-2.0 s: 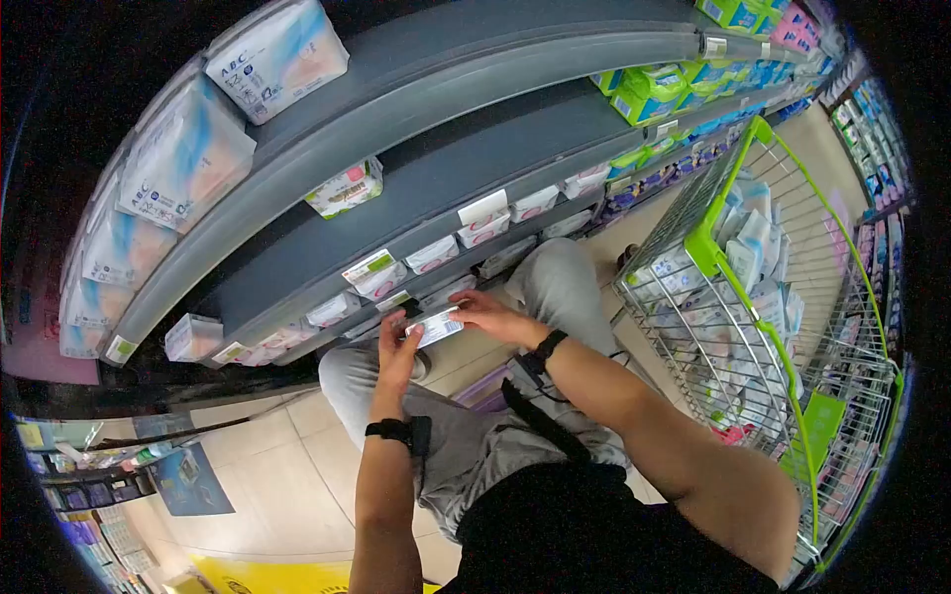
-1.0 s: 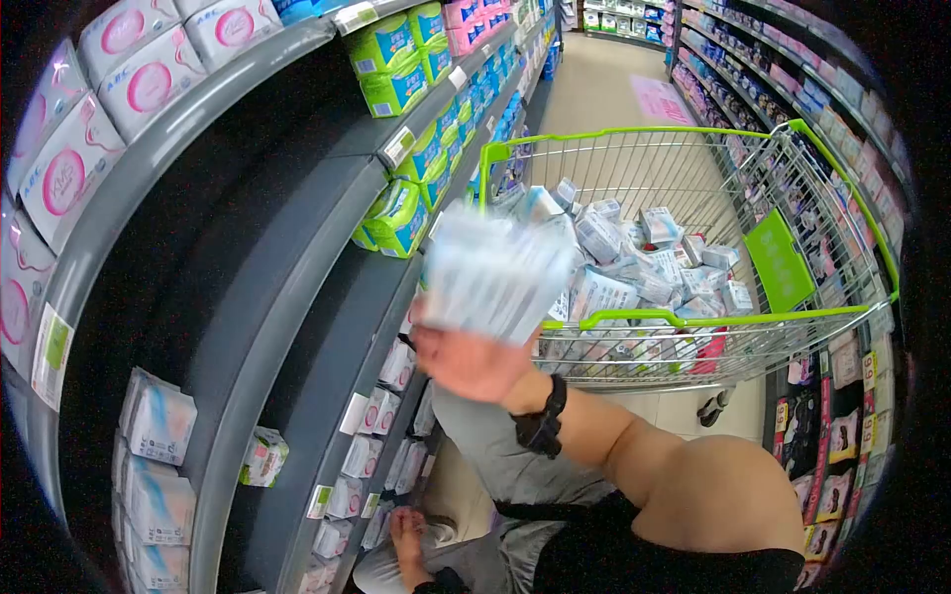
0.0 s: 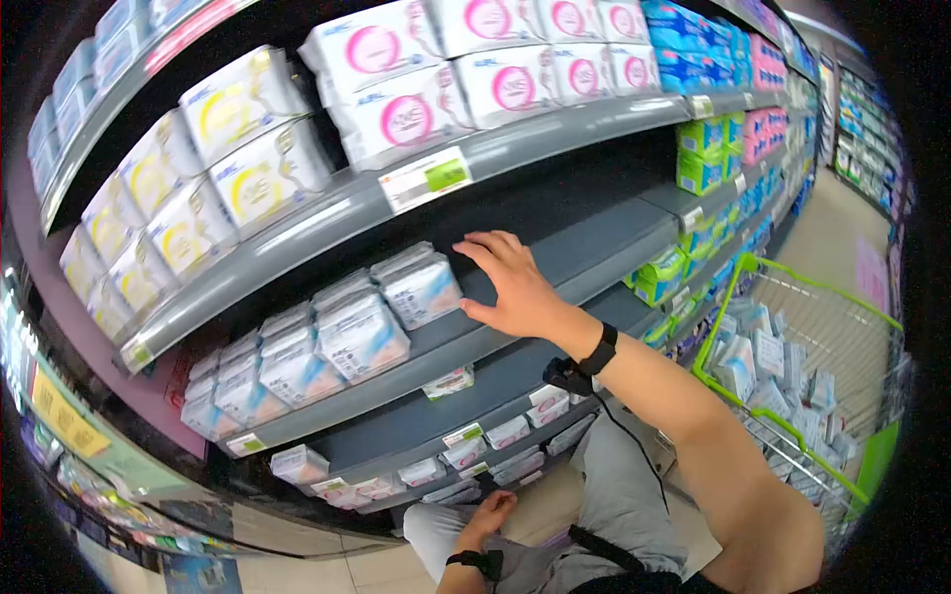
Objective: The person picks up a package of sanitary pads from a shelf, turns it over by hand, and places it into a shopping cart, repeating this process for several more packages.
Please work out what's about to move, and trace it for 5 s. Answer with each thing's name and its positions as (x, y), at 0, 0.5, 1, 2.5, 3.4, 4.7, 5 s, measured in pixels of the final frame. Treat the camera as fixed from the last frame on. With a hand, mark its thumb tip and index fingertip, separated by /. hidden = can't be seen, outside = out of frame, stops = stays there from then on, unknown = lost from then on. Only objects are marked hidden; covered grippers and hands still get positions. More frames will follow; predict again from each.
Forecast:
white and blue sanitary pad package: (423, 293) (439, 290) (539, 426) (520, 476) (517, 483) stops
left hand: (514, 499)/(513, 498) (515, 501)/(512, 498) (512, 499)/(516, 499) (496, 486)/(509, 492) (501, 488)/(502, 486) (486, 479)/(493, 474) (488, 481)/(495, 479)
right hand: (469, 301)/(465, 253) (470, 293)/(481, 278) (565, 415)/(560, 401) (539, 458)/(534, 465) stops

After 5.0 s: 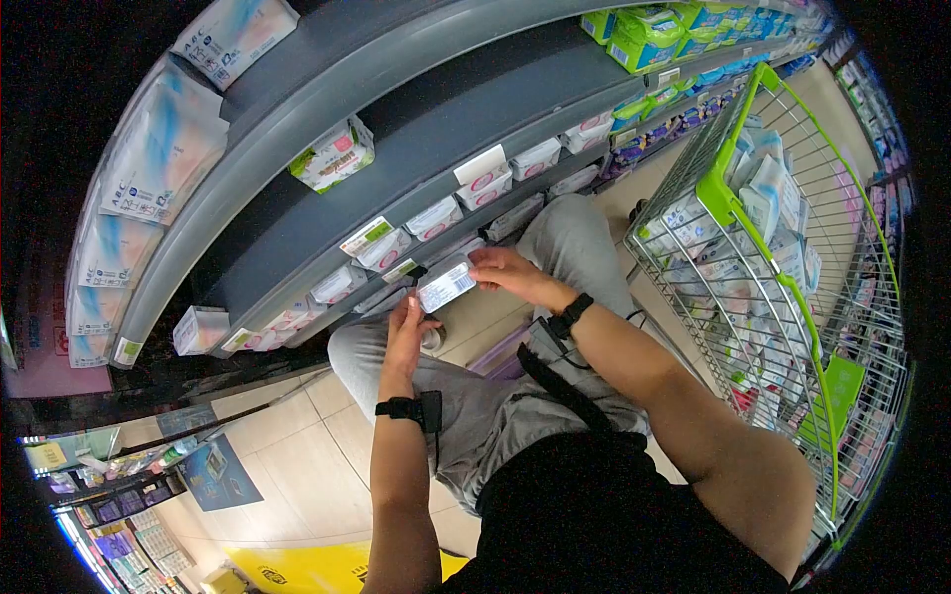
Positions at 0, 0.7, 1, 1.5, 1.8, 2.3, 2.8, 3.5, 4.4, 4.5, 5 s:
left hand: (411, 297)/(423, 289) (441, 306)/(426, 282) (438, 307)/(434, 296) (433, 308)/(433, 302) (427, 304)/(428, 299) (423, 299)/(426, 289) (420, 293)/(420, 287) (420, 290)/(420, 290) (433, 299)/(436, 308) stops
right hand: (473, 272)/(468, 269) (470, 285)/(473, 258) (469, 284)/(475, 256) (466, 292)/(477, 262) (464, 294)/(476, 263) (465, 291)/(474, 264) (465, 294)/(478, 256) (469, 292)/(476, 247) (470, 300)/(466, 249) (470, 302)/(466, 251) (472, 302)/(478, 253)

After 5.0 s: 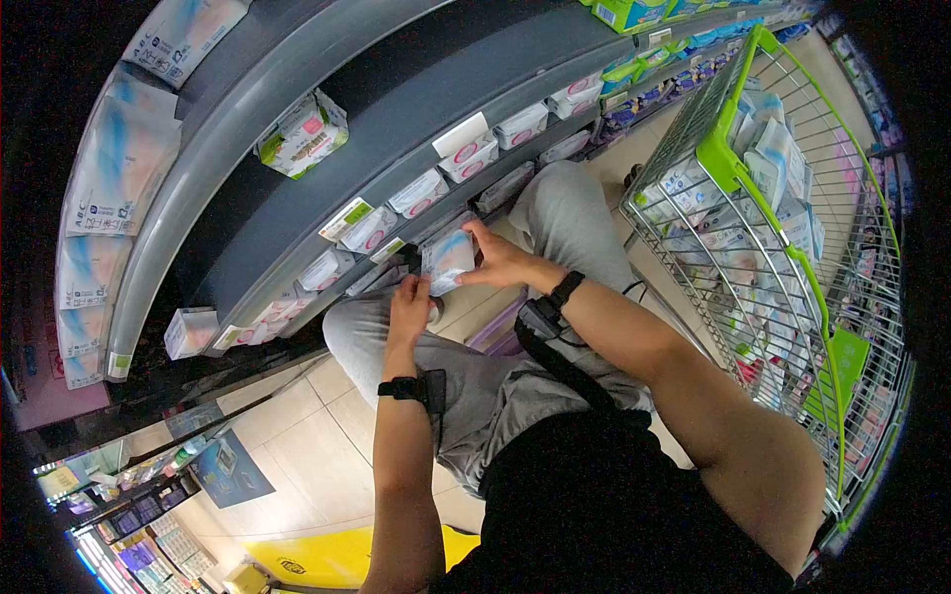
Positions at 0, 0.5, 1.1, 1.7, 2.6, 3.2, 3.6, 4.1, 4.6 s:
white and blue sanitary pad package: (447, 260) (445, 260) (438, 262) (437, 256) (456, 269) (444, 267) (460, 268) (604, 151) hidden
left hand: (424, 276)/(424, 289) (418, 277)/(424, 284) (412, 265)/(405, 258) (378, 268)/(412, 271) (416, 274)/(415, 284) (411, 269)/(434, 290) (431, 281)/(445, 302) (445, 285)/(460, 299) (455, 297)/(459, 303)
right hand: (462, 280)/(466, 227) (459, 276)/(466, 226) (455, 252)/(462, 253) (454, 254)/(458, 247) (467, 226)/(461, 251) (458, 241)/(465, 265) (465, 241)/(456, 259) (656, 140)/(591, 110) (586, 202)/(570, 229)

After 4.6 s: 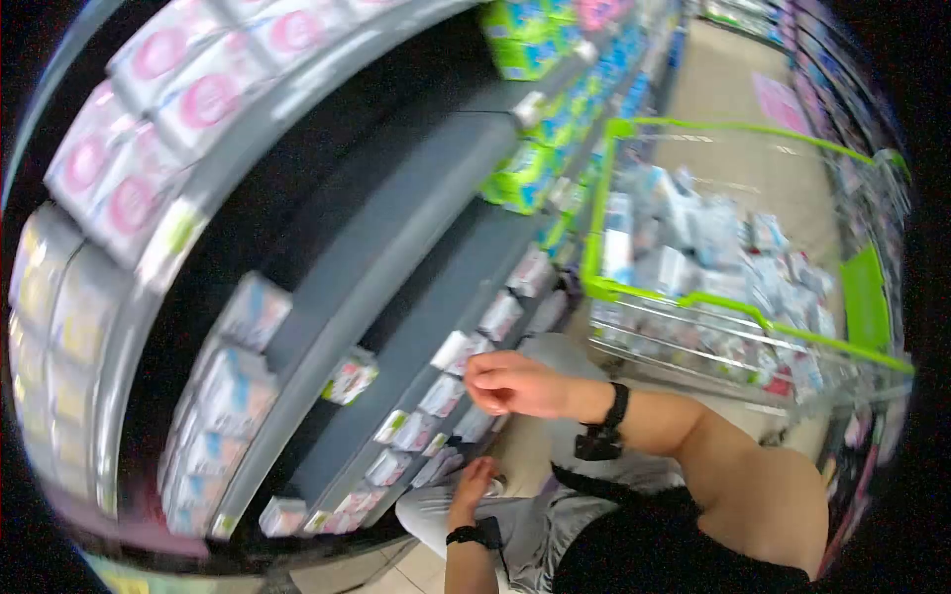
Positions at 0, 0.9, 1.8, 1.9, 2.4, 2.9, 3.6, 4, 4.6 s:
white and blue sanitary pad package: (256, 312) (259, 307) (492, 444) (486, 446) (468, 448) (461, 446) (469, 446) (469, 438) (473, 447)
left hand: (489, 461)/(496, 465) (477, 468)/(482, 469) (487, 469)/(461, 445) (482, 466)/(463, 449) (466, 460)/(448, 449) (450, 458)/(435, 451) (453, 458)/(440, 452) (440, 457)/(453, 452) (448, 462)/(464, 462)
right hand: (477, 378)/(480, 393) (254, 314)/(248, 291) (501, 439)/(489, 434) (489, 427)/(491, 437) (470, 426)/(470, 434) (475, 418)/(473, 423) (473, 432)/(474, 434) (474, 422)/(475, 425) (476, 432)/(481, 437)

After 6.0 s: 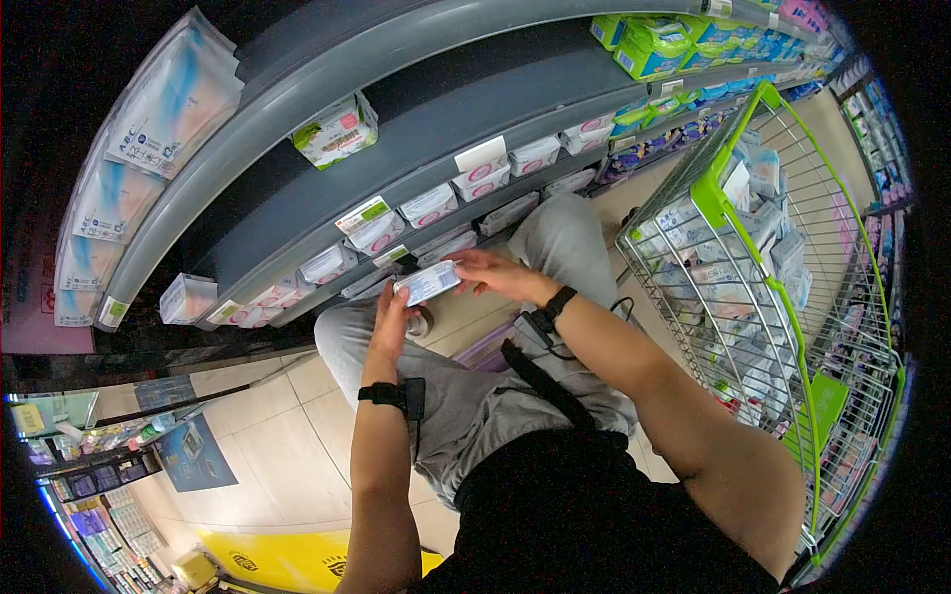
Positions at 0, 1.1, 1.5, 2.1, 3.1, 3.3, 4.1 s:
white and blue sanitary pad package: (428, 282) (438, 284) (437, 270) (445, 285) (443, 299) (455, 292) hidden
left hand: (405, 287)/(407, 278) (402, 282)/(413, 285) (415, 286)/(413, 277) (432, 300)/(416, 269) (410, 291)/(430, 297) (423, 293)/(440, 280) (447, 302)/(456, 327)
right hand: (458, 271)/(446, 258) (456, 304)/(444, 262) (454, 276)/(455, 276) (461, 266)/(458, 278) (468, 321)/(457, 287) (476, 295)/(468, 264) (579, 278)/(586, 266)

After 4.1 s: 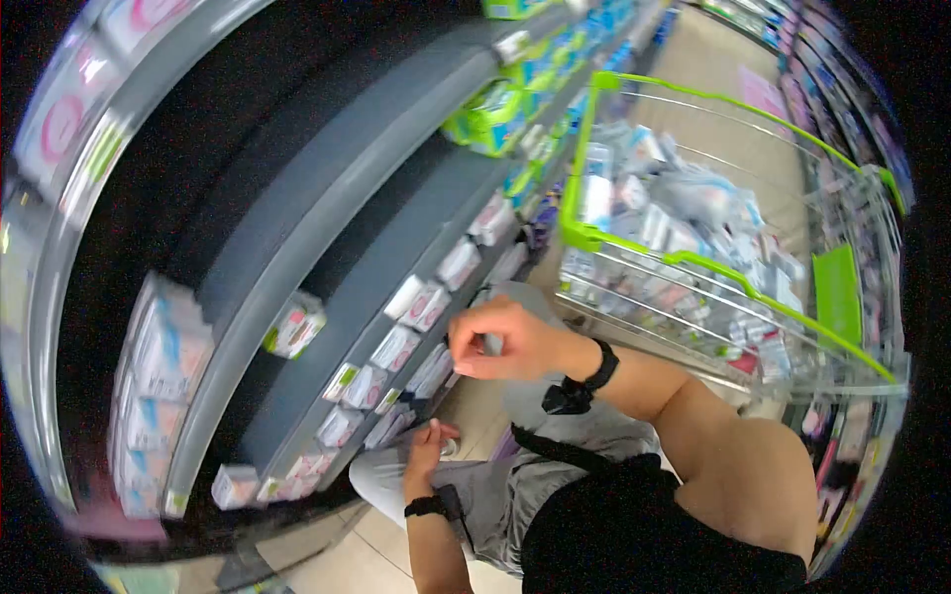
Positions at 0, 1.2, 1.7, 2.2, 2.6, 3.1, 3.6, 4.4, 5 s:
white and blue sanitary pad package: (174, 356) (202, 320) (452, 407) (420, 415) (419, 405) (421, 399) (418, 404) (412, 401) (424, 404)
left hand: (436, 420)/(455, 435) (444, 424)/(444, 427) (450, 426)/(405, 394) (394, 417)/(398, 411) (390, 415)/(400, 408) (396, 413)/(405, 408) (393, 418)/(403, 411) (399, 415)/(415, 417) (430, 420)/(392, 400)
right hand: (463, 375)/(468, 362) (212, 337)/(211, 300) (452, 395)/(439, 391) (429, 398)/(426, 393) (432, 389)/(436, 385) (430, 380)/(434, 375) (432, 398)/(415, 378) (430, 402)/(408, 376) (440, 407)/(420, 391)

